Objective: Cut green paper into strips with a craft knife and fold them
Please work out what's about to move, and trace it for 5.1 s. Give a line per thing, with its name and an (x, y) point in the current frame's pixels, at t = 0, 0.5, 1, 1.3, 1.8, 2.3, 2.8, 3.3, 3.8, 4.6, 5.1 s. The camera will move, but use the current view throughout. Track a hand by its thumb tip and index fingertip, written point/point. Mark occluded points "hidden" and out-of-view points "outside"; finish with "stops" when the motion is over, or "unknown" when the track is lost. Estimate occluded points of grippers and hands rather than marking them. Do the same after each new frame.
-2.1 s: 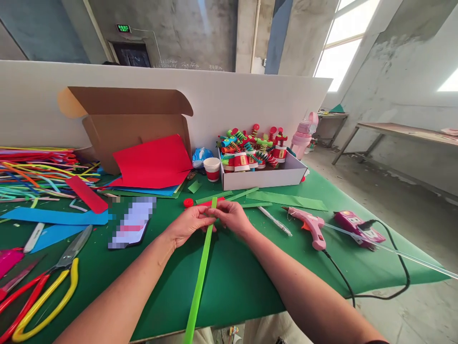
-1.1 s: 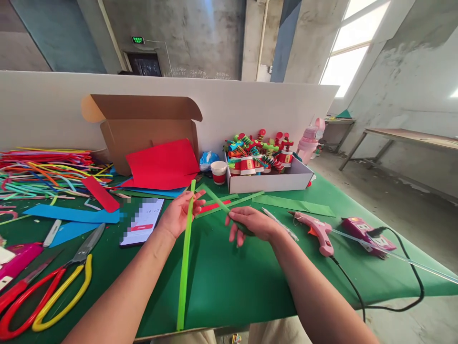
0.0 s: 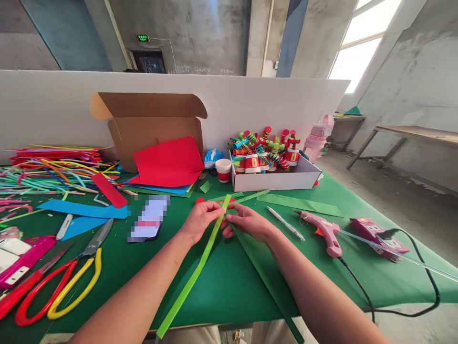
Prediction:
light green paper strip: (200, 266) (196, 264) (190, 271) (189, 271) (182, 283) (185, 279) stops
dark green paper strip: (262, 274) (267, 269) (268, 270) (276, 274) (269, 272) stops
pink hot glue gun: (324, 229) (324, 229) (324, 229) (324, 229) (327, 235) (320, 222) (257, 220) stops
left hand: (228, 208)/(221, 212) (226, 205)/(219, 208) (231, 208)/(224, 211) (231, 210)/(224, 213) (232, 215)/(224, 218) (233, 214)/(226, 216) (235, 221)/(230, 223) stops
right hand: (222, 219)/(222, 213) (226, 204)/(225, 212) (229, 203)/(230, 211) (234, 213)/(234, 218) (328, 240)/(340, 256) (314, 232)/(312, 230) (256, 234)/(256, 224) (255, 233)/(256, 228) (254, 232)/(255, 227) stops

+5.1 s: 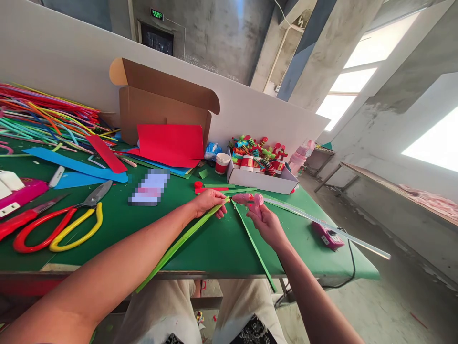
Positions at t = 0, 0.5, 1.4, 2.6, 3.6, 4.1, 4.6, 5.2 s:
light green paper strip: (180, 242) (180, 242) (180, 242) (180, 242) (177, 232) (180, 228) (176, 227) (191, 224)
dark green paper strip: (253, 243) (253, 243) (253, 243) (253, 243) (253, 243) (253, 243) (244, 246) (243, 242)
pink hot glue gun: (250, 201) (251, 200) (250, 201) (253, 200) (294, 219) (293, 227) stops
left hand: (233, 202)/(228, 203) (233, 201)/(228, 203) (233, 201)/(228, 203) (232, 201)/(228, 204) (232, 202)/(230, 204) (231, 202)/(227, 204) (228, 198)/(224, 200) (223, 191)/(221, 192)
right hand: (247, 211)/(246, 207) (247, 211)/(246, 208) (247, 211)/(247, 212) (249, 210)/(248, 210) (291, 220)/(293, 234) (260, 211)/(259, 214) (227, 207)/(230, 203) (221, 191)/(228, 197)

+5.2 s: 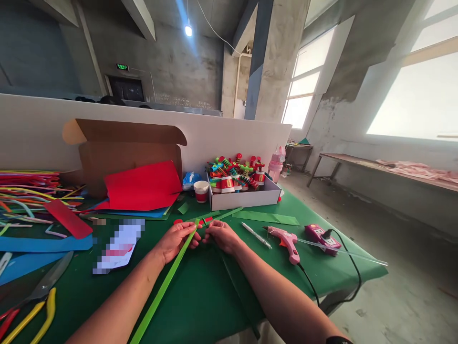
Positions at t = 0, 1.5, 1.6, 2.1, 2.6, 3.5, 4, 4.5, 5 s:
light green paper strip: (169, 277) (177, 259) (171, 271) (163, 289) (162, 293) (164, 292) (162, 290) (195, 272) (201, 272)
dark green paper strip: (233, 280) (234, 266) (233, 267) (239, 276) (238, 278) (239, 279) (240, 272) (224, 209) (233, 214)
left hand: (201, 225)/(200, 226) (203, 220)/(197, 227) (203, 220)/(197, 227) (205, 224)/(200, 229) (206, 225)/(202, 229) (208, 226)/(204, 230) (202, 223)/(198, 228) (198, 213)/(193, 224) (207, 216)/(207, 223)
right hand: (199, 227)/(209, 229) (207, 219)/(210, 228) (207, 218)/(211, 226) (202, 222)/(209, 230) (201, 223)/(209, 231) (202, 223)/(210, 231) (206, 219)/(209, 229) (198, 225)/(198, 221) (204, 218)/(204, 220)

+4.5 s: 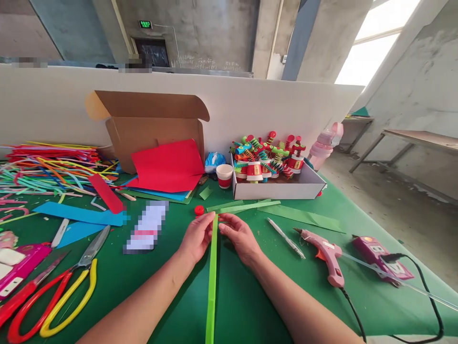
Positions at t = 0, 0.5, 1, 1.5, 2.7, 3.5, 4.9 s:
light green paper strip: (213, 279) (219, 281) (219, 284) (219, 288) (246, 285) (202, 174) (200, 184)
dark green paper strip: (249, 206) (261, 215) (256, 215) (261, 212) (269, 215) (263, 210) (253, 211)
left hand: (219, 211)/(213, 220) (228, 217)/(228, 221) (229, 218)/(229, 221) (227, 218)/(222, 221) (222, 227)/(230, 227) (226, 221)/(218, 224) (228, 222)/(221, 225)
right hand: (218, 225)/(219, 217) (225, 217)/(225, 216) (224, 218)/(226, 221) (222, 220)/(224, 226) (226, 219)/(225, 223) (222, 223)/(224, 229) (222, 220)/(229, 230)

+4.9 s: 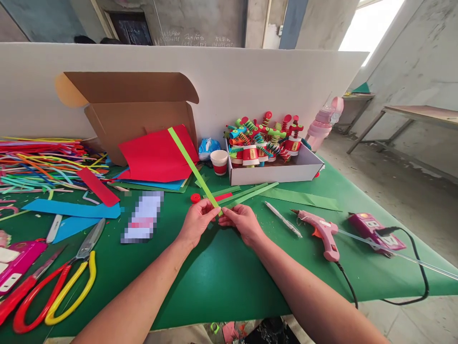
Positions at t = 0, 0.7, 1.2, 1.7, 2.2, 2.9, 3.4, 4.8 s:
light green paper strip: (194, 170) (192, 166) (184, 170) (184, 168) (184, 170) (180, 167) (182, 166) (210, 189)
dark green paper strip: (250, 195) (249, 194) (248, 193) (248, 194) (248, 194) (248, 194) (248, 195) (257, 204)

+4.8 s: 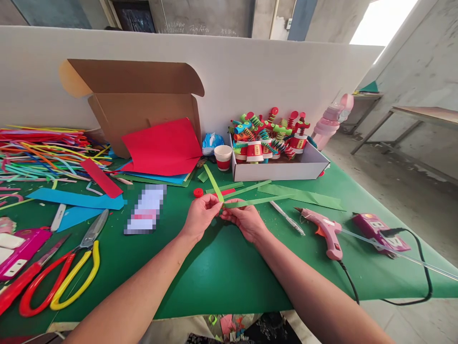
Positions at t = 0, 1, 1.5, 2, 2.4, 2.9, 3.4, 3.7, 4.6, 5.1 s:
light green paper strip: (214, 183) (223, 181) (220, 180) (221, 181) (242, 177) (232, 172) stops
dark green paper strip: (261, 201) (258, 272) (163, 204) (160, 206) (179, 193) (161, 198) (159, 205) (170, 195) (175, 181) (178, 166)
left hand: (228, 202)/(220, 206) (235, 223)/(241, 207) (224, 197)/(223, 194) (229, 203)/(223, 205) (238, 219)/(231, 216) (230, 205)/(223, 206) (230, 205)/(223, 207) (228, 202)/(222, 208) (230, 203)/(225, 204) (229, 205)/(224, 205)
right hand: (223, 206)/(226, 205) (229, 204)/(234, 207) (230, 197)/(232, 202) (226, 201)/(228, 205) (239, 189)/(229, 191) (232, 193)/(227, 205) (224, 203)/(227, 208) (225, 203)/(227, 208) (225, 202)/(228, 208) (227, 200)/(227, 204)

